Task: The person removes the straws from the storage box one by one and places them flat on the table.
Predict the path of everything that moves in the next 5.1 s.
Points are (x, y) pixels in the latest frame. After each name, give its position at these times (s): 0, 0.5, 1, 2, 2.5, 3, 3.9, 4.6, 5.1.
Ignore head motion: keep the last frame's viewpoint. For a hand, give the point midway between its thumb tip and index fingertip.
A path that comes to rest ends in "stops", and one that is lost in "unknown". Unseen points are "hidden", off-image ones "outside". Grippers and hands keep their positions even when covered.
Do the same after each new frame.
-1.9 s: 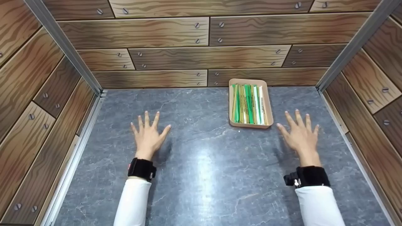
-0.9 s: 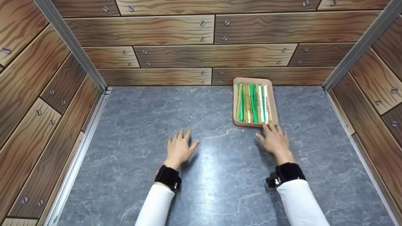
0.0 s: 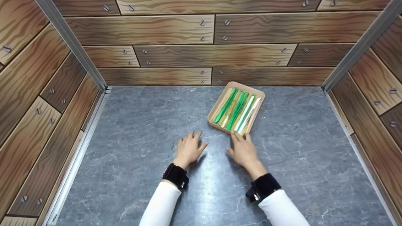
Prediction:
tan storage tray: (236, 109) (225, 116) (217, 121) (218, 135) stops
green wrapped straw: (236, 110) (225, 118) (217, 122) (218, 136) (218, 137) (219, 136) (257, 127) (286, 137) (288, 138)
white wrapped straw: (249, 116) (239, 123) (231, 124) (235, 136) stops
green wrapped straw: (246, 114) (235, 121) (227, 123) (230, 136) stops
left hand: (210, 139) (213, 133) (212, 151) (201, 141) (202, 137) (201, 139) (200, 139) (200, 139) (201, 135)
right hand: (234, 142) (223, 153) unknown

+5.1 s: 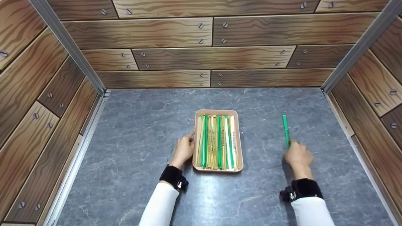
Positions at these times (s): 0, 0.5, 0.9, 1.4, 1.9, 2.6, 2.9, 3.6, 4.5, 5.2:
gold wrapped straw: hidden (223, 142) (223, 142) (223, 141) (224, 141) (226, 138) (239, 128) (279, 136) (283, 139) (284, 140)
right hand: (291, 146) (250, 142) (229, 151) (228, 153) (230, 150) (231, 150) (247, 140) (285, 149) (283, 145) (233, 149)

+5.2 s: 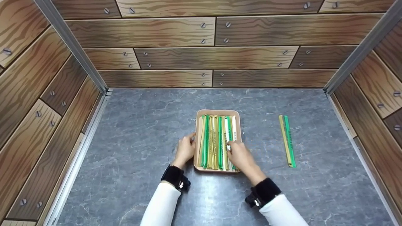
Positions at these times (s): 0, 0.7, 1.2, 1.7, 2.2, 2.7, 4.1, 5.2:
white wrapped straw: (228, 141) (226, 141) (227, 141) (230, 139) (247, 135) (265, 136) (281, 142) (281, 142)
right hand: (234, 149) (232, 154) (234, 151) (238, 146) (255, 143) (272, 145) (265, 144) (237, 155)

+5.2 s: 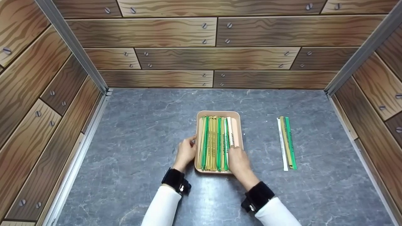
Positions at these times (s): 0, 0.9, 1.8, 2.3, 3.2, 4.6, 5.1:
white wrapped straw: (232, 142) (255, 135) (285, 141) stops
green wrapped straw: (227, 143) (227, 143) (227, 143) (227, 143) (227, 143) (228, 140) (252, 138)
right hand: (238, 156) (262, 146) (290, 150) (273, 146) (225, 156) (234, 152) (260, 147)

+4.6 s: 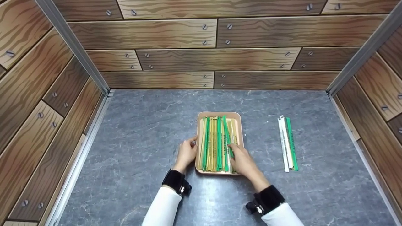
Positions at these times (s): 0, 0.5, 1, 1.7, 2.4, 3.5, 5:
green wrapped straw: (229, 141) (253, 138) (276, 141) (280, 144) stops
white wrapped straw: hidden (228, 145) (228, 145) (228, 145) (228, 145) (231, 144) (256, 134)
right hand: (235, 153) (261, 148) (283, 152) (285, 151) (238, 150) (237, 159) (264, 148)

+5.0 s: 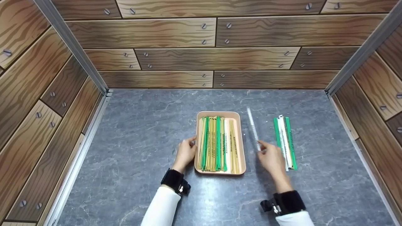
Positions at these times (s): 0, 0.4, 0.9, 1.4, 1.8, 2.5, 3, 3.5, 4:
white wrapped straw: (255, 134) (280, 135) (294, 141) (295, 143) stops
left hand: (202, 143) (202, 143) (202, 143) (202, 143) (203, 142) (203, 140) (216, 146) (216, 155) (216, 155)
right hand: (264, 148) (286, 150) (299, 152) (294, 150) (252, 144) (246, 141) stops

